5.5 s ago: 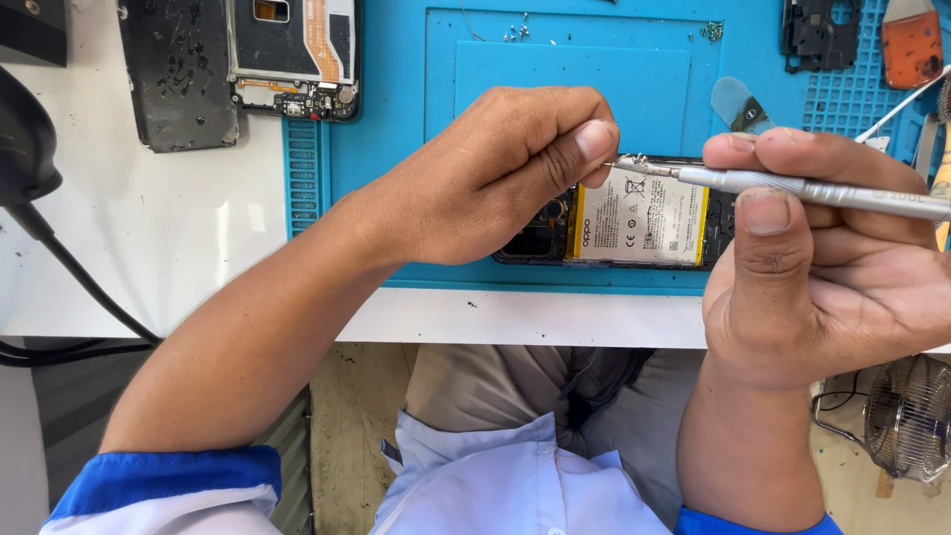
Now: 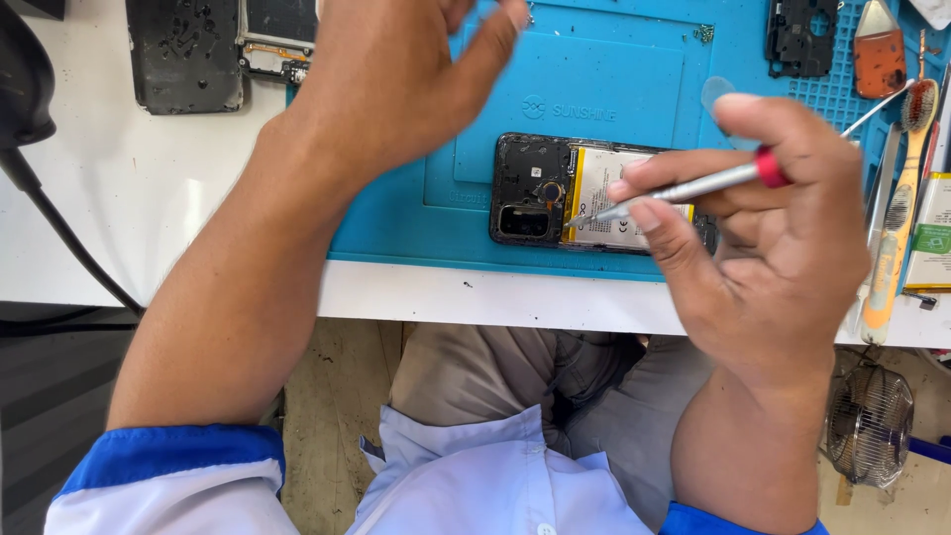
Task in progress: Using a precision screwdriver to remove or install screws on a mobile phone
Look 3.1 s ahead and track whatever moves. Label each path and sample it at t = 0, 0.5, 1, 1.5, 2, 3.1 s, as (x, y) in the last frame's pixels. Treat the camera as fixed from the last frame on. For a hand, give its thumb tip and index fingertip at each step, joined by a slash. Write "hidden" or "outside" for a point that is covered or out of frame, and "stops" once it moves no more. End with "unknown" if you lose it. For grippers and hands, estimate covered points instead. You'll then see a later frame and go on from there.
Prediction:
silver precision screwdriver with red cap: (691, 189) (829, 157) (846, 181) (847, 180) (869, 175) (876, 223)
right hand: (641, 195)/(731, 118) (805, 152)/outside (824, 180)/outside (830, 176)/outside (856, 169)/outside (877, 207)/(878, 189)

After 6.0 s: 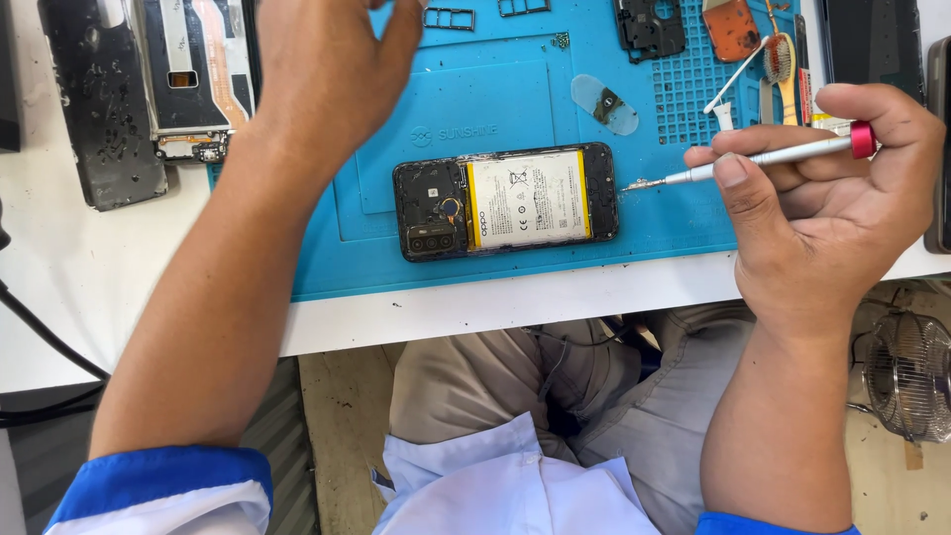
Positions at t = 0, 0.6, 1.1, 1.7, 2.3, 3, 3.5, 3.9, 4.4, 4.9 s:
silver precision screwdriver with red cap: (750, 162) (740, 169) (711, 177) (718, 181) (719, 182) (719, 173) (723, 175) (708, 176) stops
left hand: outside (545, 176)/(548, 165) (573, 220)/(569, 206) (583, 231)/(580, 207) (586, 211)/(573, 215) (588, 224)/(583, 188) (593, 222)/(580, 182) (590, 226)/(568, 201) (589, 228)/(567, 210) (590, 228)/(564, 220)
right hand: (726, 145)/(826, 111) (712, 156)/(807, 113) (683, 167)/(766, 122) (685, 174)/(770, 126) (689, 174)/(785, 128) (694, 160)/(779, 124) (697, 163)/(780, 119) (664, 177)/(744, 119) (686, 171)/(761, 113) (672, 178)/(762, 106)

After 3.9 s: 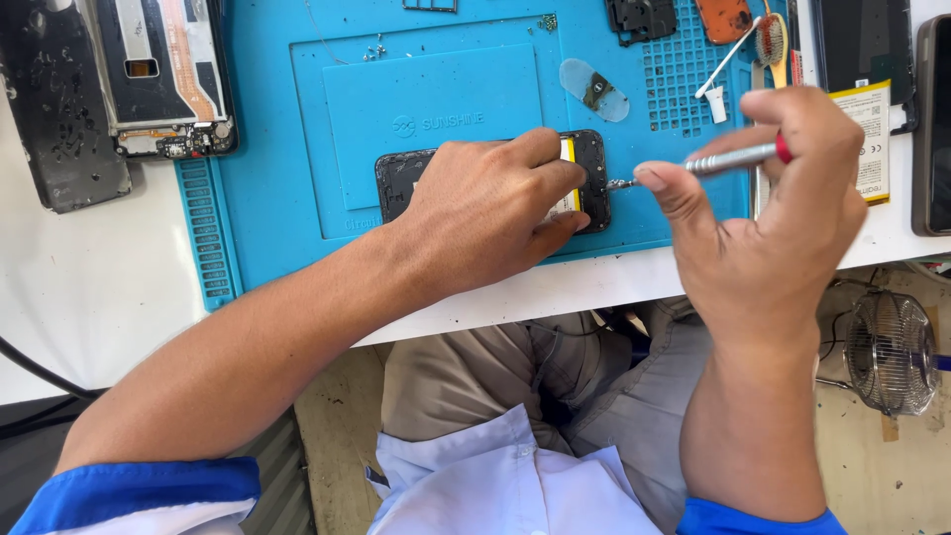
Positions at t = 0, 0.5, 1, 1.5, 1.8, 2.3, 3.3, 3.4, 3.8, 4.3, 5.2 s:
silver precision screwdriver with red cap: (704, 166) (706, 166) (704, 165) (707, 164) (740, 158) (737, 159) (754, 161) (753, 162) (753, 164) (749, 169) (696, 166)
left hand: (580, 219)/(557, 194) (579, 221)/(557, 203) (581, 222)/(553, 213) (583, 222)/(555, 213) (585, 216)/(581, 180) (602, 199)/(592, 183) (573, 178)/(582, 178) (583, 182)/(580, 186) (598, 187)/(577, 186) (599, 190)/(578, 187) (551, 142)/(550, 98)
right hand: (658, 169)/(741, 107) (681, 162)/(758, 99) (666, 169)/(760, 93) (663, 163)/(766, 92) (691, 148)/(826, 85) (699, 139)/(841, 71) (724, 143)/(865, 79) (723, 145)/(868, 83) (721, 147)/(865, 82) (711, 165)/(866, 102) (659, 156)/(772, 87)

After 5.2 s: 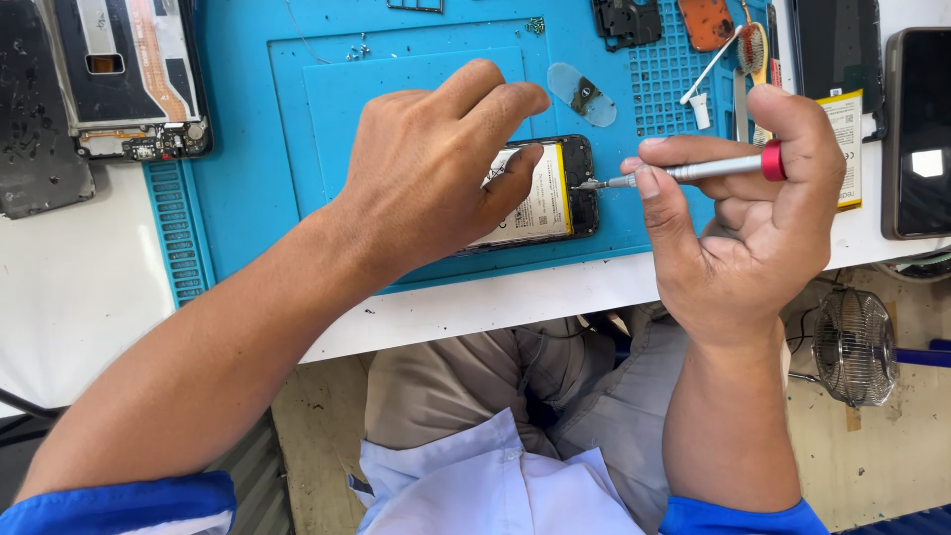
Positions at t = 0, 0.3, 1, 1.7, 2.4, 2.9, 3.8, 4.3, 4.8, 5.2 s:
silver precision screwdriver with red cap: (684, 172) (664, 172) (666, 155) (639, 135) (656, 131) (658, 146) (702, 136) (710, 137) (735, 132) (734, 133)
left hand: (539, 146)/(539, 101) (542, 150)/(542, 106) (544, 168)/(555, 118) (536, 168)/(548, 122) (535, 167)/(543, 124) (542, 173)/(551, 135) (562, 190)/(562, 187) (553, 181)/(568, 188) (548, 170)/(552, 186) (551, 172)/(551, 188)
right hand: (647, 161)/(758, 96) (635, 177)/(731, 105) (613, 165)/(699, 84) (591, 147)/(652, 70) (607, 143)/(697, 59) (606, 146)/(688, 66) (644, 123)/(792, 25) (655, 130)/(808, 28) (689, 118)/(855, 30) (682, 120)/(849, 36)

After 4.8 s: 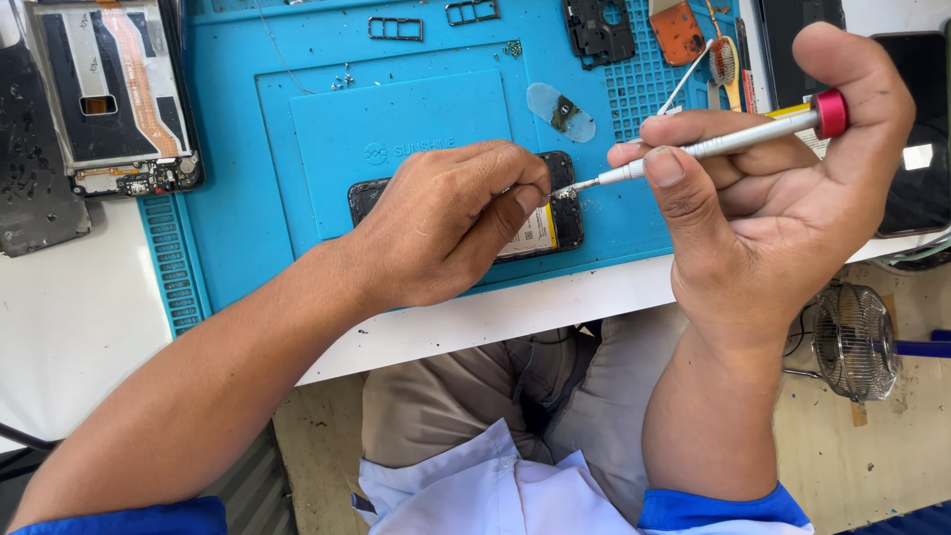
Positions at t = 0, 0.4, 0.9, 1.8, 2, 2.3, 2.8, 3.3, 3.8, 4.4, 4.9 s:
silver precision screwdriver with red cap: (701, 150) (701, 151) (687, 184) (631, 210) (642, 204) (637, 206) (640, 207) (626, 216) (634, 211) (730, 172) (923, 156)
opened black phone with white and yellow battery: (467, 214) (467, 214) (467, 214) (467, 214) (467, 214) (467, 214) (467, 214) (467, 214) (467, 214) (468, 211) (515, 209)
left hand: (527, 190)/(533, 205) (531, 192)/(532, 206) (526, 189)/(544, 187) (525, 193)/(542, 185) (527, 194)/(542, 182) (524, 195)/(543, 183) (522, 197)/(544, 182) (524, 196)/(542, 180) (525, 196)/(541, 178) (502, 276)/(497, 148) (528, 270)/(519, 158)
right hand: (658, 137)/(805, 53) (651, 139)/(799, 58) (641, 176)/(749, 89) (604, 223)/(644, 141) (593, 225)/(650, 148) (600, 227)/(656, 149) (585, 231)/(644, 154) (587, 231)/(628, 161) (592, 241)/(635, 149) (662, 181)/(773, 94) (871, 134)/(879, 127)

